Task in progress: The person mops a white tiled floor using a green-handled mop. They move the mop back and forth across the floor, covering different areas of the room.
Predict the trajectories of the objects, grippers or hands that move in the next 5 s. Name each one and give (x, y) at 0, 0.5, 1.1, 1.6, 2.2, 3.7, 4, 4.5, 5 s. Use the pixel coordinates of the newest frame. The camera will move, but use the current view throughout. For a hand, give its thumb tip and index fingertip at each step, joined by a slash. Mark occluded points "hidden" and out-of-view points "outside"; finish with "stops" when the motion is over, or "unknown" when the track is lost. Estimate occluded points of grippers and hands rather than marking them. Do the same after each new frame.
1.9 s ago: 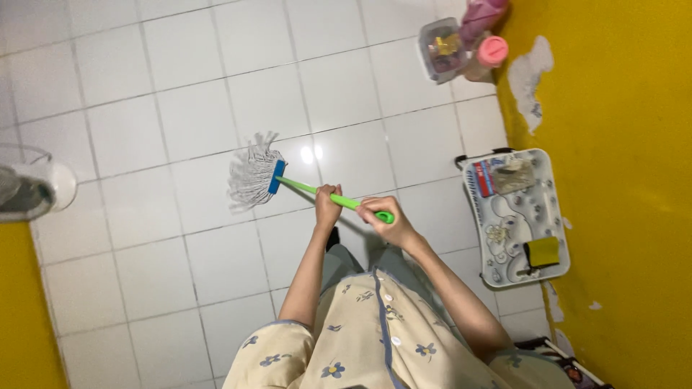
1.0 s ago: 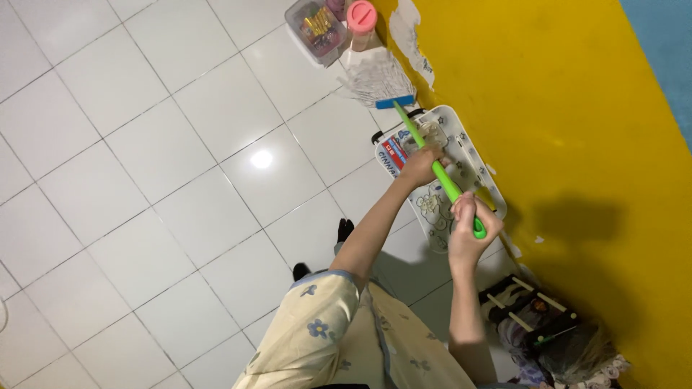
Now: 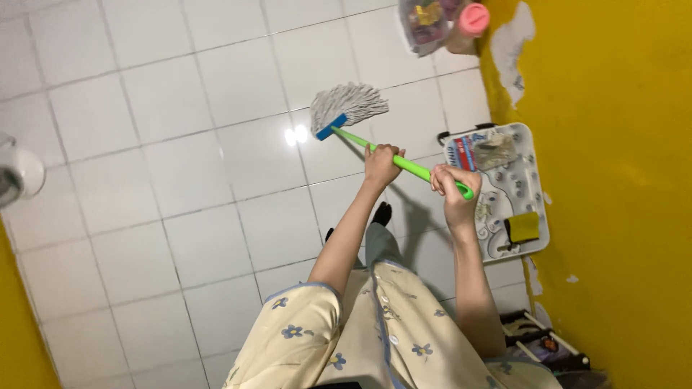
green-handled string mop: (370, 147) (232, 210) (267, 239) (425, 221) (425, 246) (352, 310) (454, 296) (478, 292) (488, 330)
left hand: (404, 151)/(400, 159) (269, 196)/(273, 201) (308, 225)/(311, 229) (454, 224)/(447, 229) (451, 246)/(444, 251) (373, 284)/(373, 292) (464, 286)/(456, 288) (466, 291)/(457, 289) (469, 330)/(461, 324)
right hand: (436, 166)/(441, 197) (268, 222)/(279, 239) (322, 257)/(335, 278) (504, 290)/(498, 315) (487, 311)/(483, 340) (415, 373)/outside outside outside outside

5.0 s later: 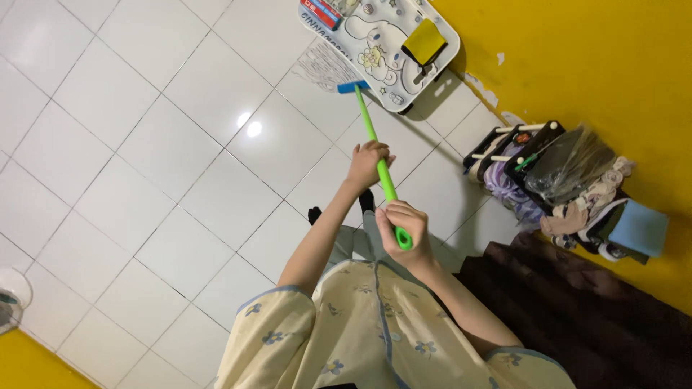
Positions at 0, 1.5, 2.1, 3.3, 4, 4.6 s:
green-handled string mop: (372, 134) (262, 151) (162, 293) (372, 141) (282, 242) (245, 344)
left hand: (395, 159)/(388, 161) (312, 142)/(313, 150) (211, 255)/(217, 264) (406, 141)/(399, 148) (316, 204)/(320, 213) (272, 299)/(280, 306)
right hand: (377, 208)/(391, 236) (293, 177)/(316, 196) (186, 292)/(201, 290) (410, 187)/(415, 214) (321, 263)/(346, 274) (273, 357)/(290, 359)

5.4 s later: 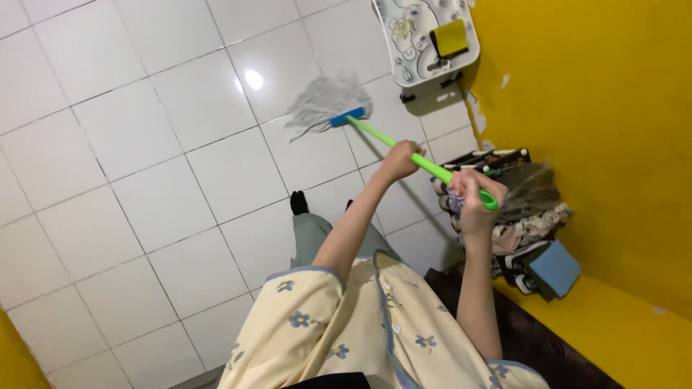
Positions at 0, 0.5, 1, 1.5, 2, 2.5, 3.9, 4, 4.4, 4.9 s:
green-handled string mop: (393, 144) (405, 162) (268, 221) (201, 292) (321, 249) (488, 199) (510, 191) (507, 197) (477, 221) (376, 214)
left hand: (426, 154)/(417, 161) (435, 170)/(426, 176) (302, 197)/(306, 202) (234, 264)/(239, 275) (349, 230)/(347, 242) (489, 215)/(478, 217) (492, 212)/(483, 213) (490, 217)/(483, 217) (471, 238)/(461, 239) (403, 216)/(394, 221)
right hand: (462, 169)/(456, 200) (465, 197)/(463, 226) (307, 220)/(313, 239) (228, 308)/(247, 315) (385, 264)/(394, 287) (565, 262)/(547, 283) (555, 260)/(530, 274) (552, 266)/(527, 280) (517, 296)/(498, 316) (429, 276)/(433, 301)

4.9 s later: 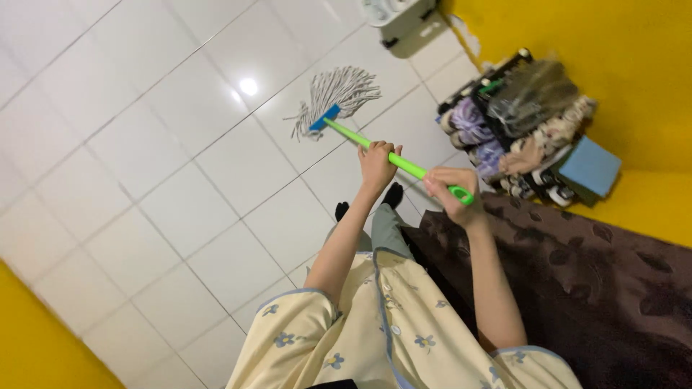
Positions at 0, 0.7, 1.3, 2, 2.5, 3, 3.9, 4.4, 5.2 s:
green-handled string mop: (365, 144) (247, 252) (345, 178) (456, 137) (311, 197) (223, 250) (193, 244) (180, 249) (141, 296)
left hand: (401, 148)/(395, 158) (280, 223)/(285, 230) (376, 156)/(376, 163) (489, 137)/(480, 143) (341, 173)/(343, 181) (255, 216)/(259, 226) (226, 203)/(234, 213) (232, 208)/(232, 207) (185, 261)/(191, 256)
right hand: (423, 175)/(434, 202) (276, 251)/(297, 252) (407, 163)/(426, 184) (525, 133)/(526, 172) (339, 198)/(359, 220) (219, 267)/(248, 277) (157, 244)/(191, 253) (128, 248)/(159, 261) (65, 352)/(98, 353)

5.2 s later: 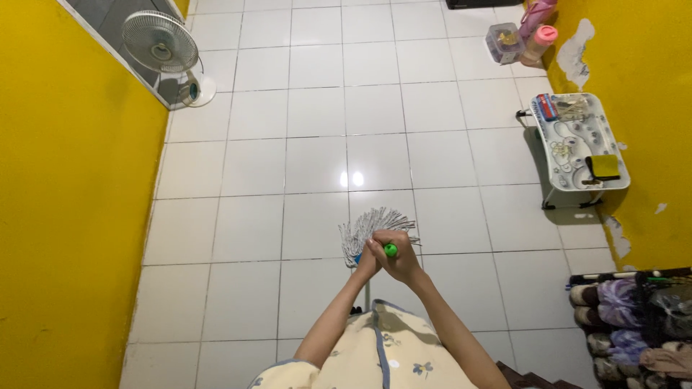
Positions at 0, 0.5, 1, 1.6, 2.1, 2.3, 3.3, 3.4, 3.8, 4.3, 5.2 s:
green-handled string mop: (378, 244) (389, 250) (356, 262) (319, 291) (465, 246) (473, 248) (261, 230) (264, 226) (320, 188) (271, 181) (255, 210)
left hand: (388, 247)/(388, 247) (402, 244)/(401, 259) (377, 262)/(380, 271) (341, 283)/(344, 294) (486, 256)/(482, 263) (492, 261)/(489, 265) (291, 240)/(285, 246) (296, 236)/(292, 245) (352, 199)/(352, 211) (303, 194)/(300, 202) (293, 210)/(294, 220)
right hand: (369, 237)/(380, 255) (403, 238)/(409, 262) (395, 263)/(413, 281) (371, 286)/(384, 300) (519, 244)/(520, 274) (539, 248)/(541, 278) (297, 232)/(309, 241) (298, 227)/(310, 237) (349, 169)/(360, 192) (301, 183)/(310, 200) (287, 195)/(304, 212)

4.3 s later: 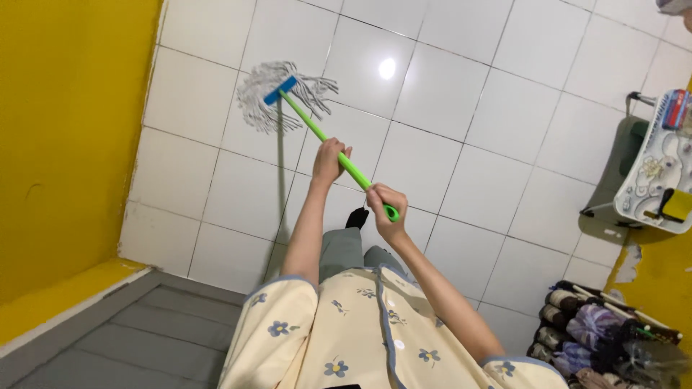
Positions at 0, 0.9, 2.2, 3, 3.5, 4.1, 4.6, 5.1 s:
green-handled string mop: (322, 137) (295, 175) (227, 133) (43, 137) (71, 141) (116, 172) (142, 170) (89, 138)
left hand: (350, 149)/(343, 156) (334, 170)/(332, 181) (272, 120)/(274, 134) (125, 102)/(142, 129) (146, 120)/(153, 139) (193, 147)/(202, 171) (202, 156)/(204, 173) (157, 131)/(159, 145)
right hand: (369, 188)/(373, 212) (351, 215)/(363, 238) (239, 137)/(270, 158) outside/(24, 166) (50, 145)/(90, 170) (61, 186)/(117, 202) (155, 204)/(189, 212) (83, 165)/(118, 176)

